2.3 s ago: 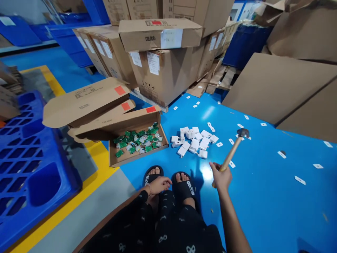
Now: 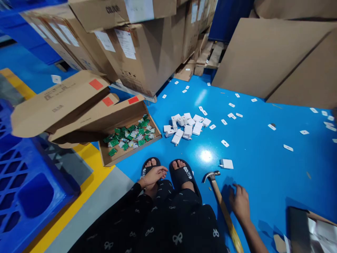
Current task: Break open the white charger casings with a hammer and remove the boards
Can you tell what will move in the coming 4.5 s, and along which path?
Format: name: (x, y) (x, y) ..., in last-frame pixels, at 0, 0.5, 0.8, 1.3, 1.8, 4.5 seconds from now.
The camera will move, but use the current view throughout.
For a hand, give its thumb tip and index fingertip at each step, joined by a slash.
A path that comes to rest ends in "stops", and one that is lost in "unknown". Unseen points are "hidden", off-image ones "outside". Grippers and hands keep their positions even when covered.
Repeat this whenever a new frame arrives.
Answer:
wooden-handled claw hammer: (221, 204) hidden hidden hidden hidden (212, 136)
white charger casing: (227, 164) (208, 155) (197, 149) (156, 157) (161, 159) (207, 137)
left hand: (166, 172)/(168, 172) (165, 173)/(170, 172) (165, 171)/(168, 170) (149, 160)/(152, 156) (149, 162)/(154, 159) (146, 182)/(150, 178)

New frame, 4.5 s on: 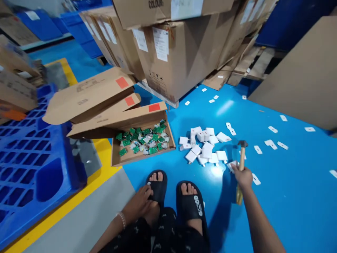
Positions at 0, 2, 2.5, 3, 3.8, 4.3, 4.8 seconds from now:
wooden-handled claw hammer: (241, 169) outside outside (247, 236) stops
white charger casing: (232, 167) (232, 167) (232, 167) (211, 202) (181, 187) (172, 192) (176, 195)
right hand: (232, 168)/(237, 173) outside outside (222, 213)/(213, 197) (187, 194)/(183, 189) (178, 191)/(176, 192) (183, 196)/(184, 184)

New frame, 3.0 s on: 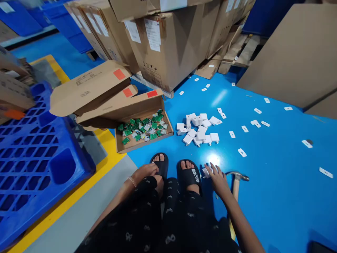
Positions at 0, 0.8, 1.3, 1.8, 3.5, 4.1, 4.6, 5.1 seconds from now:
wooden-handled claw hammer: (235, 197) (235, 197) (235, 197) (235, 197) hidden (270, 178) (233, 155) (219, 175)
white charger casing: (206, 171) (179, 154) (172, 155) (175, 159) (209, 142) stops
left hand: (161, 170)/(162, 169) (177, 156)/(179, 150) (176, 159)/(173, 153) (176, 165)/(179, 152) (170, 160)/(176, 159) (168, 161)/(174, 160) stops
right hand: (215, 177)/(207, 167) (184, 156)/(181, 154) (177, 155)/(176, 156) (181, 161)/(182, 155) unknown

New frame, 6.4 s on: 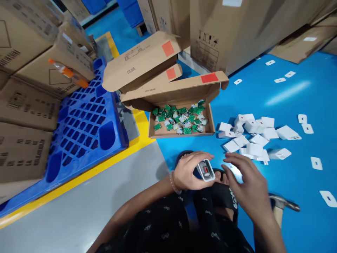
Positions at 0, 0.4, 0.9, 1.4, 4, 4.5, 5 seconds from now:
wooden-handled claw hammer: (278, 214) (278, 214) (278, 214) (278, 214) (275, 232) (325, 244) (266, 234)
white charger casing: hidden hidden (203, 168) (204, 163) (317, 195) stops
left hand: (220, 179)/(216, 159) (210, 169)/(209, 157) (207, 165)/(208, 159) (209, 165)/(207, 156) (202, 167)/(209, 165) (198, 168)/(204, 169) (200, 169)/(206, 169)
right hand: (221, 166)/(220, 160) (211, 171)/(208, 167) (207, 168)/(203, 166) (213, 168)/(211, 166) (267, 246)/(267, 250) (314, 240)/(297, 245) (269, 248)/(259, 248)

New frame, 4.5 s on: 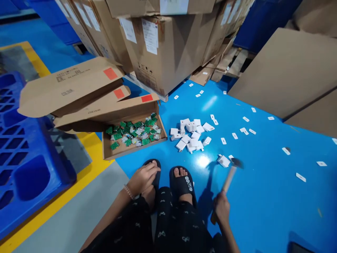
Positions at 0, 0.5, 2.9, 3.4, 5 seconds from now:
wooden-handled claw hammer: (226, 186) (209, 201) (183, 195) (183, 195) outside
left hand: (155, 173)/(161, 171) (156, 173)/(162, 171) (162, 202)/(163, 191) (159, 195)/(163, 188) (151, 180)/(147, 178)
right hand: (226, 188)/(223, 197) (214, 211)/(212, 216) unknown

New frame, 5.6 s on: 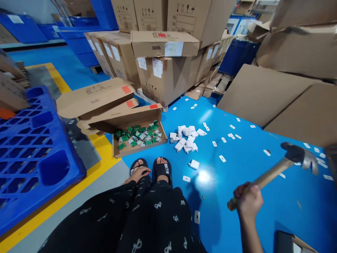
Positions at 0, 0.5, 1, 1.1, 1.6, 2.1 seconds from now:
wooden-handled claw hammer: (269, 176) (214, 194) (206, 174) (206, 174) (206, 174) hidden
white charger casing: (194, 164) (194, 164) (189, 160) (178, 154) (148, 148) (151, 152)
left hand: (148, 171)/(151, 172) (148, 171)/(151, 172) (155, 164)/(159, 157) (161, 161)/(164, 148) (152, 152)/(155, 143) (154, 149)/(157, 147)
right hand: (254, 184)/(243, 187) (212, 201)/(215, 207) (186, 160)/(187, 156) (178, 156)/(179, 151) (154, 149)/(153, 149) (155, 151)/(155, 155)

